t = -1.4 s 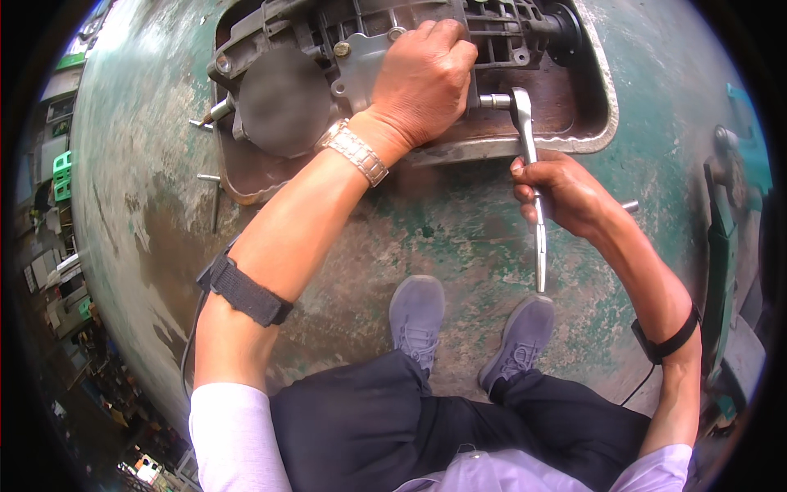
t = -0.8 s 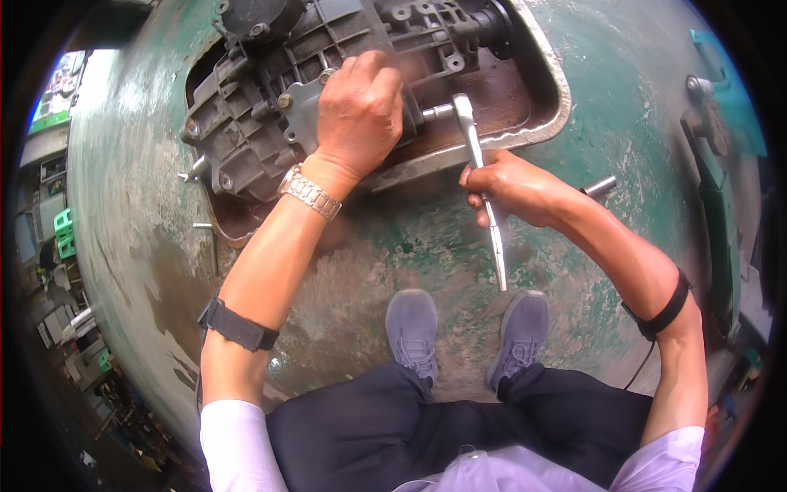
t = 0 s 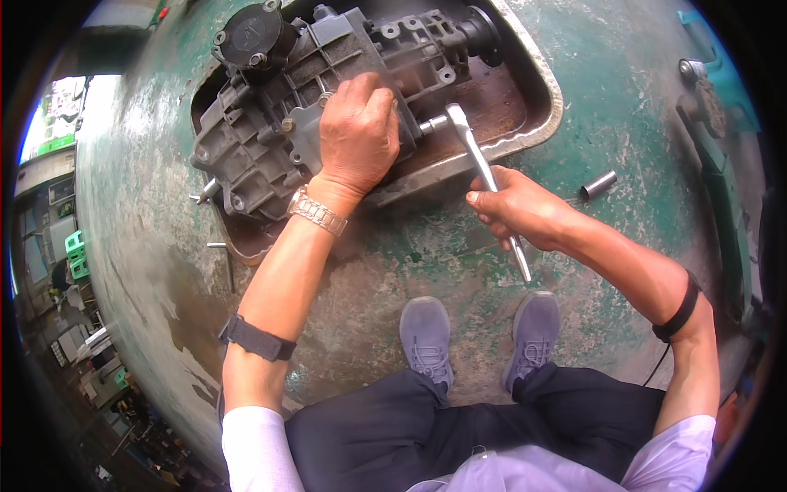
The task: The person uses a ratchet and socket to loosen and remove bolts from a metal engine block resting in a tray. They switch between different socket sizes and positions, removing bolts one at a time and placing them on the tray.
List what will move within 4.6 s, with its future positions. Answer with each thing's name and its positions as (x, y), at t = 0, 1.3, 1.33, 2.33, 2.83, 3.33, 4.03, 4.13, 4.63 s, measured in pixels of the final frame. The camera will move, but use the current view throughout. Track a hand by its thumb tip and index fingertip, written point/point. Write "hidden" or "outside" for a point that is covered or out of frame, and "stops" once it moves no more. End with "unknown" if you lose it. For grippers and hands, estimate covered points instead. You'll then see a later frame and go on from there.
chrome ratchet wrench: (489, 188) (488, 187) (488, 188) (496, 184) (491, 184) (494, 181) (481, 145) (468, 148) (457, 148)
chrome deep socket: (433, 125) (433, 125) (433, 125) (432, 125) (434, 124) (437, 121) (422, 72) (415, 78) (413, 78)
left hand: (389, 105)/(388, 98) (229, 164)/(216, 179) (229, 164)/(217, 179) (218, 170)/(220, 181) (218, 179)/(219, 182) stops
right hand: (468, 200)/(472, 197) (466, 199)/(475, 203) (466, 199)/(476, 204) (480, 183)/(491, 198) (471, 180)/(475, 194) (473, 171)/(480, 183) (448, 114)/(456, 131) (437, 114)/(441, 132) (425, 112)/(432, 130)

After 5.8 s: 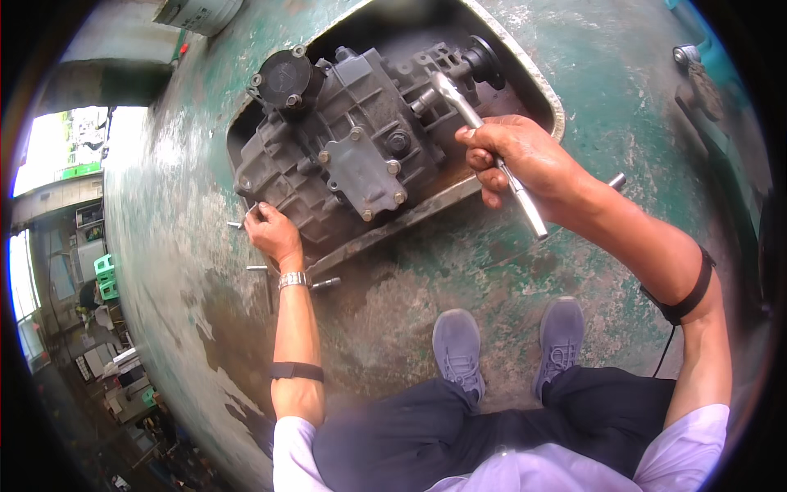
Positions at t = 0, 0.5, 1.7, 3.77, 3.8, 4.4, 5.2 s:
chrome ratchet wrench: (491, 148) (464, 127) (507, 147) (476, 170) (477, 170) (469, 172) (475, 169)
chrome deep socket: (423, 103) (406, 75) (431, 86) (429, 109) stops
right hand: (464, 135)/(463, 144) (450, 126)/(440, 123) (479, 135)/(497, 148) (448, 164)/(461, 177) (449, 164)/(462, 176) (442, 172)/(457, 185) (447, 166)/(460, 175)

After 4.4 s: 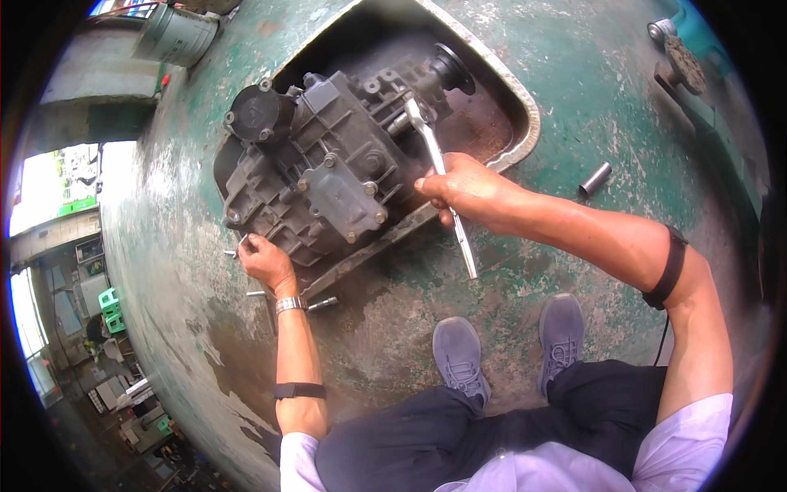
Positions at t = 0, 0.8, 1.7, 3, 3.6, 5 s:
chrome ratchet wrench: (445, 184) (453, 180) (474, 165) (536, 161) (541, 235) (529, 255)
chrome deep socket: (398, 124) (399, 123) (406, 123) (441, 139) (477, 203) hidden
left hand: (253, 235)/(251, 238) (252, 236)/(251, 238) (251, 234)/(250, 236) (315, 158)/(307, 143) (495, 215)/(498, 207) (501, 258)/(504, 258)
right hand: (419, 187)/(435, 199) (425, 180)/(438, 187) (444, 152)/(461, 162) (518, 180)/(524, 180) (536, 247)/(544, 263) (517, 262)/(525, 273)

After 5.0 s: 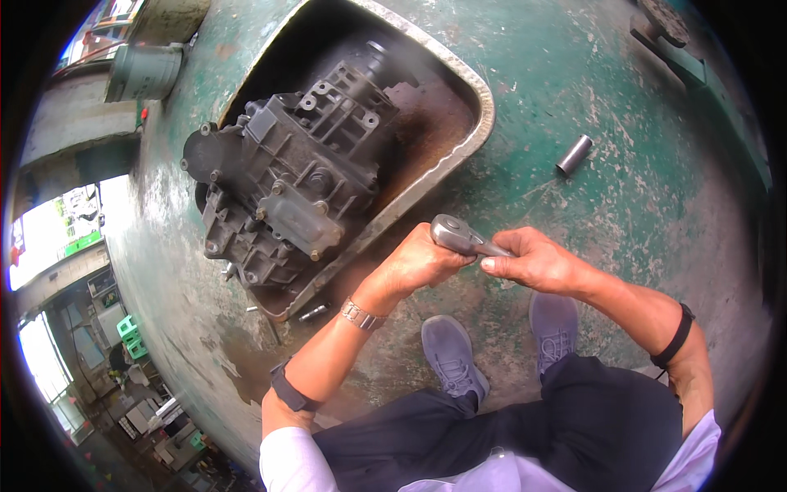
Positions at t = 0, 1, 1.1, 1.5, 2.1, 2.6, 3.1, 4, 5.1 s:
chrome ratchet wrench: (498, 252) (508, 256) (508, 254) (508, 253) (542, 206) (540, 222) stops
chrome deep socket: hidden hidden hidden hidden (427, 243) (352, 140) (336, 128) (344, 132) (347, 133)
left hand: (468, 258)/(472, 257) (486, 264)/(487, 265) (488, 267)/(490, 268) (487, 263)/(490, 252) (466, 251)/(441, 260) (377, 148)/(365, 136) (346, 137)/(329, 122) (345, 143)/(334, 123) (349, 142)/(341, 133)
right hand: (482, 264)/(497, 271) (494, 266)/(507, 272) (498, 269)/(508, 272) (500, 268)/(495, 265) (524, 211)/(535, 216) (527, 226)/(537, 224) stops

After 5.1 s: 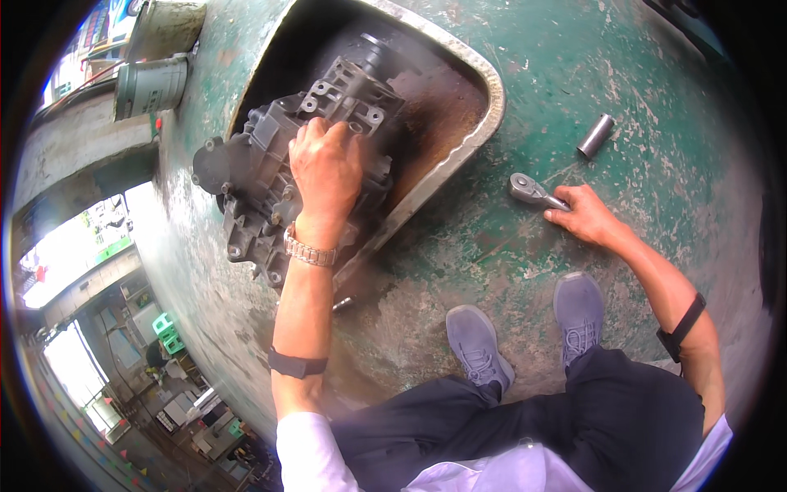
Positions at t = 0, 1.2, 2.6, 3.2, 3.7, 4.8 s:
chrome ratchet wrench: (562, 207) (561, 205) (594, 189) (572, 189) (566, 192) (578, 178)
left hand: (356, 138)/(347, 131) (364, 132)/(356, 114) (354, 137)/(345, 114) (359, 134)/(347, 114) (360, 135)/(346, 115) (295, 149)/(270, 139)
right hand: (551, 215)/(560, 209) (552, 214)/(563, 209) (582, 137)/(580, 154) (579, 153)/(553, 163) (567, 170)/(553, 171) (574, 178)/(572, 174)

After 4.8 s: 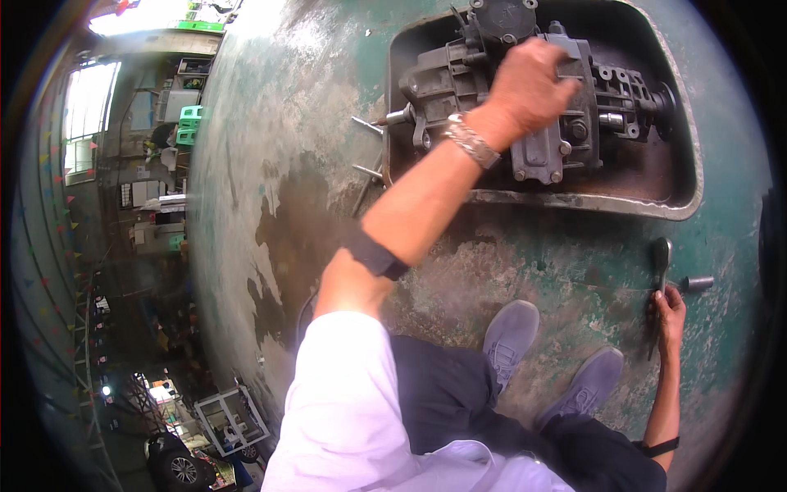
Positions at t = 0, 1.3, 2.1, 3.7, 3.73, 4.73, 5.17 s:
sliding bar wrench with short socket: (368, 172) (370, 176) (391, 237) (412, 258) stops
sliding bar wrench with long dark extension: (373, 128) (373, 128) (373, 128) (373, 128) (373, 128) (371, 164) (323, 164)
left hand: (574, 83)/(562, 55) (401, 184)/(393, 181) (392, 240)/(389, 231) (378, 171)/(376, 166) (378, 172)/(376, 167) (364, 200)/(358, 203) (320, 209)/(317, 212)

